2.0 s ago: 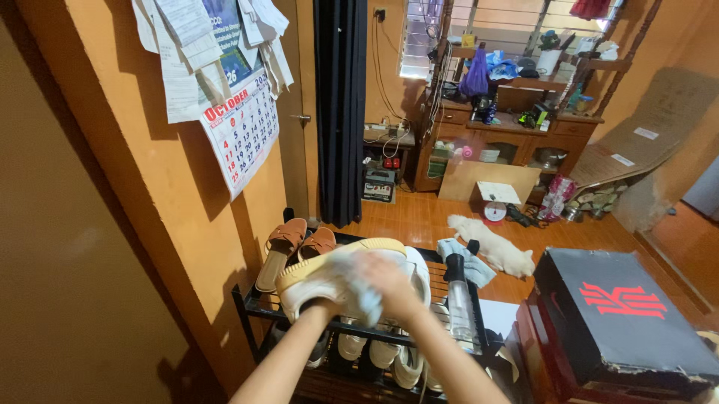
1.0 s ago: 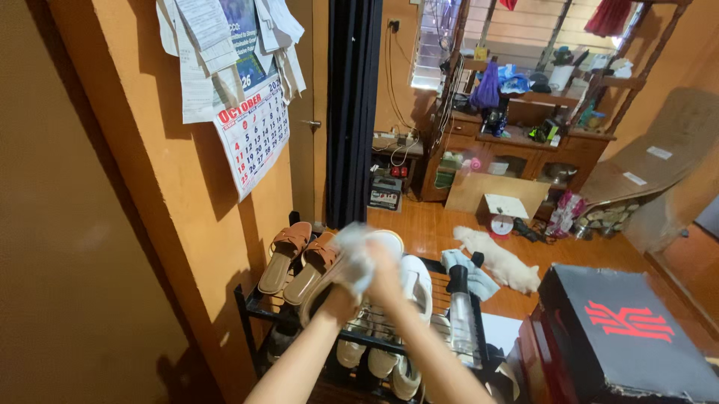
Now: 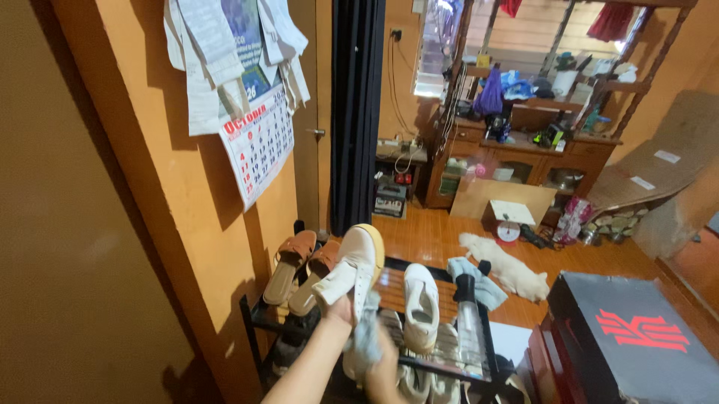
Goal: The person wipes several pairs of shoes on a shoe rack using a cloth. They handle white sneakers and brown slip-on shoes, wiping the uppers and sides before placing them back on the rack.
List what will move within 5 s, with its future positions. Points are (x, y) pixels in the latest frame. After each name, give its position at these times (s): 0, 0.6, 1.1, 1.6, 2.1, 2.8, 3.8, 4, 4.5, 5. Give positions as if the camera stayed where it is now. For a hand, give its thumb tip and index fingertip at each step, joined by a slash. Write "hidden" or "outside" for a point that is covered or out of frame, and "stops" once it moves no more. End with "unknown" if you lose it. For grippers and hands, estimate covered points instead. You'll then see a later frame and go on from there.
white sneaker with tan sole: (354, 275) (367, 283) (353, 272) (369, 299) (353, 278) (351, 257) (390, 265) (379, 267) (365, 274) (366, 287)
light blue cloth: (364, 337) (392, 220) (360, 330) (389, 237) (359, 329) (359, 348) (385, 337) (382, 339) (375, 342) (396, 291)
left hand: (345, 265)/(360, 261) (369, 263)/(379, 259) (346, 281)/(356, 277) (356, 279)/(370, 275) (344, 264)/(360, 259) (334, 246)/(351, 239) (381, 292)/(386, 268) (373, 289)/(374, 271) (365, 267)/(365, 263) (373, 283)/(366, 280)
right hand: (370, 323)/(373, 303) (399, 242)/(393, 208) (354, 352)/(365, 315) (391, 251)/(393, 232) (372, 330)/(366, 311) (373, 336)/(374, 317) (393, 311)/(381, 298) (389, 314)/(376, 304) (381, 312)/(372, 314) (400, 284)/(405, 272)

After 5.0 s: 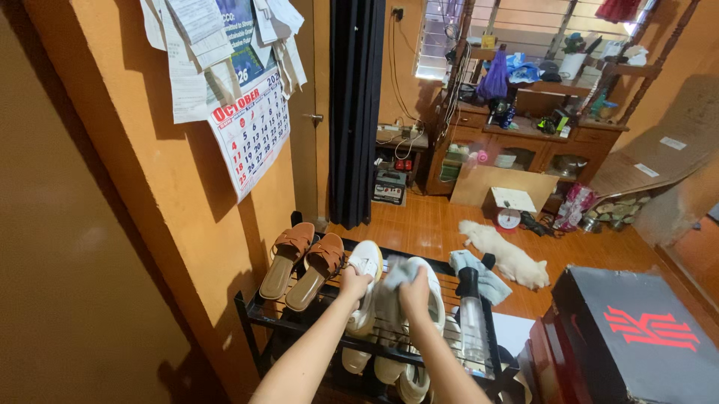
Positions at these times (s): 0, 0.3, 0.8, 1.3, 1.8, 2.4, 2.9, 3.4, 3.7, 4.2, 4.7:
white sneaker with tan sole: (364, 283) (362, 286) (361, 288) (357, 289) (358, 273) (318, 380) (285, 381) (292, 322) (295, 323) (297, 326) (302, 327)
white sneaker with tan sole: (429, 294) (429, 294) (429, 294) (420, 304) (447, 285) outside outside (323, 324) (325, 322) (331, 335) (331, 335)
light blue cloth: (394, 286) (398, 268) (396, 269) (397, 276) stops
left hand: (371, 279)/(364, 276) (371, 278)/(367, 272) (377, 281)/(363, 273) (356, 335)/(356, 316) (353, 327)/(356, 319) outside outside (282, 358)/(287, 352) (289, 349)/(299, 334) (286, 381)/(299, 354) outside
right hand: (399, 281)/(404, 267) (387, 286)/(383, 269) (388, 301)/(386, 290) (409, 332)/(419, 317) (422, 336)/(432, 325) outside outside (309, 359)/(312, 352) (307, 357)/(309, 347) (334, 403)/(340, 394) outside

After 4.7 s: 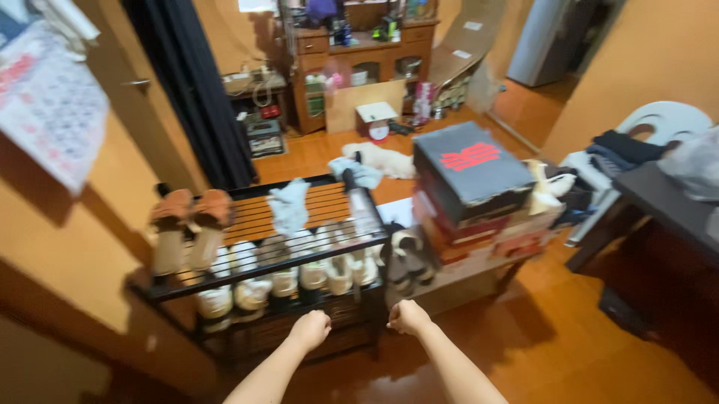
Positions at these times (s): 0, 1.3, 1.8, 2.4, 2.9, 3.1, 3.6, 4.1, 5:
dark brown slip-on shoe: hidden (558, 171) (540, 176) (565, 174) (586, 156) (577, 150) (458, 152) (304, 209) (250, 198)
dark brown slip-on shoe: hidden (590, 165) (581, 163) (603, 158) (628, 138) (625, 132) (544, 114) (347, 170) (287, 186)
left hand: (330, 328)/(328, 328) (603, 205)/(599, 183) (576, 196)/(575, 189) (606, 183)/(600, 174) (629, 177)/(628, 165) (623, 170)/(619, 160) (519, 200)/(522, 180) (345, 249)/(347, 234) (262, 219)/(263, 215)
right hand: (389, 326)/(393, 326) (602, 203)/(595, 184) (593, 187)/(588, 185) (614, 174)/(609, 173) (633, 166)/(631, 160) (631, 159)/(630, 154) (546, 164)/(550, 155) (365, 202)/(364, 188) (302, 219)/(295, 212)

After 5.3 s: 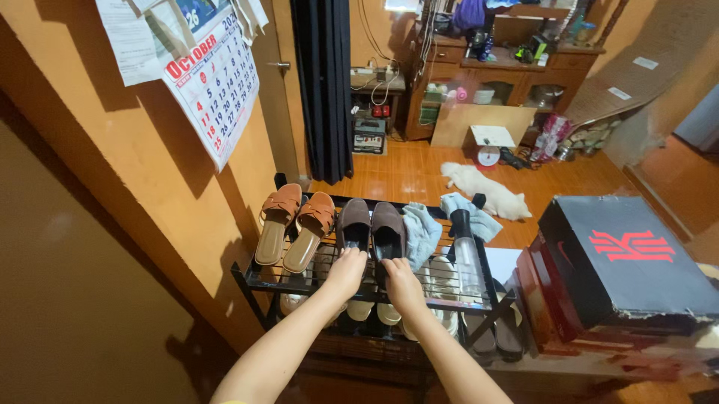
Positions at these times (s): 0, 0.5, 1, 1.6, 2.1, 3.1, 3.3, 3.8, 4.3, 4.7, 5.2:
light blue cloth: (420, 232) (416, 230) (430, 210) (400, 228) (440, 207) (447, 217) stops
light blue cloth: (474, 217) (474, 217) (474, 217) (474, 217) (474, 217) (488, 174) (475, 212) (483, 268) (458, 234) (447, 235) (428, 249)
left hand: (358, 266)/(361, 260) (402, 248)/(394, 244) (409, 234)/(407, 235) (400, 233)/(397, 231) (398, 227)/(397, 231) (395, 229)/(394, 230) (395, 228)/(394, 230) (396, 227)/(396, 228) (415, 229)/(406, 238) (436, 224)/(432, 216) (400, 218)/(407, 225)
right hand: (388, 277)/(383, 261) (417, 257)/(425, 239) (448, 203)/(445, 197) (405, 241)/(410, 222) (425, 235)/(430, 228) (510, 169)/(513, 164) (474, 191)/(469, 189) (463, 266)/(454, 243) (469, 223)/(463, 211) (459, 228)/(454, 215) (464, 232)/(462, 227)

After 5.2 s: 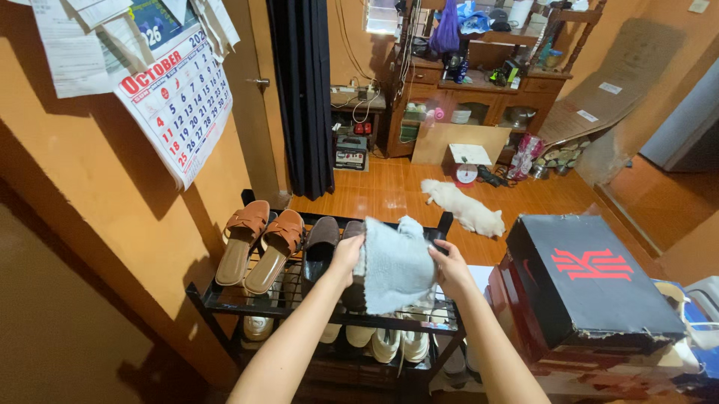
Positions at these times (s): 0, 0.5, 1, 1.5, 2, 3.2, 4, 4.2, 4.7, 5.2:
light blue cloth: (395, 266) (397, 263) (401, 274) (399, 284) (407, 268) (345, 249) (377, 217) (350, 253) (346, 245) (359, 265)
dark brown slip-on shoe: (354, 264) (354, 264) (354, 264) (354, 264) (357, 258) (359, 240) (370, 256) (366, 244) (367, 235) (360, 240)
left hand: (366, 234)/(374, 242) (372, 257)/(370, 251) (376, 251)/(378, 249) (388, 263)/(385, 259) (369, 235)/(372, 238) (316, 243)/(357, 231) (326, 243)/(376, 229) (314, 241)/(369, 233) (302, 232)/(361, 222) (337, 231)/(362, 228)
right hand: (430, 249)/(429, 243) (426, 263)/(427, 253) (420, 280)/(414, 265) (412, 270)/(396, 266) (417, 265)/(418, 259) (357, 254)/(348, 241) (371, 227)/(371, 211) (365, 262)/(354, 245) (365, 260)/(352, 237) (377, 280)/(376, 253)

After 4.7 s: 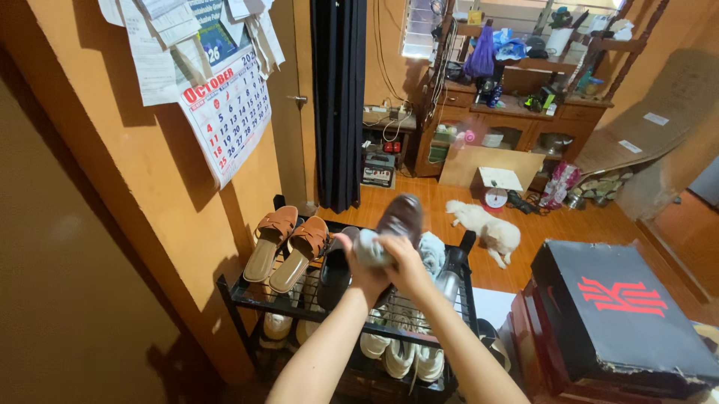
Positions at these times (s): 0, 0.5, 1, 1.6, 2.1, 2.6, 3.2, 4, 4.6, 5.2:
light blue cloth: (372, 249) (382, 269) (406, 201) (399, 211) (357, 264) (422, 202) (384, 201) (386, 238) (424, 254) (426, 267)
dark brown slip-on shoe: (392, 239) (385, 244) (390, 261) (378, 257) (380, 250) (363, 252) (357, 252) (363, 253) (374, 250) (387, 250)
left hand: (331, 235)/(386, 229) (364, 236)/(387, 236) (372, 241)/(389, 239) (360, 242)/(379, 235) (389, 246)/(381, 241) (397, 255)/(393, 239) (391, 255)/(388, 254) (388, 269)/(391, 267) (385, 234)/(384, 246) (384, 271)/(375, 262)
right hand: (388, 266)/(378, 242) (398, 286)/(399, 260) (420, 223)/(413, 198) (411, 231)/(405, 200) (367, 260)/(349, 253) (427, 217)/(424, 194) (394, 215)/(390, 213) (402, 256)/(386, 233) (429, 274)/(431, 247) (424, 284)/(431, 263)

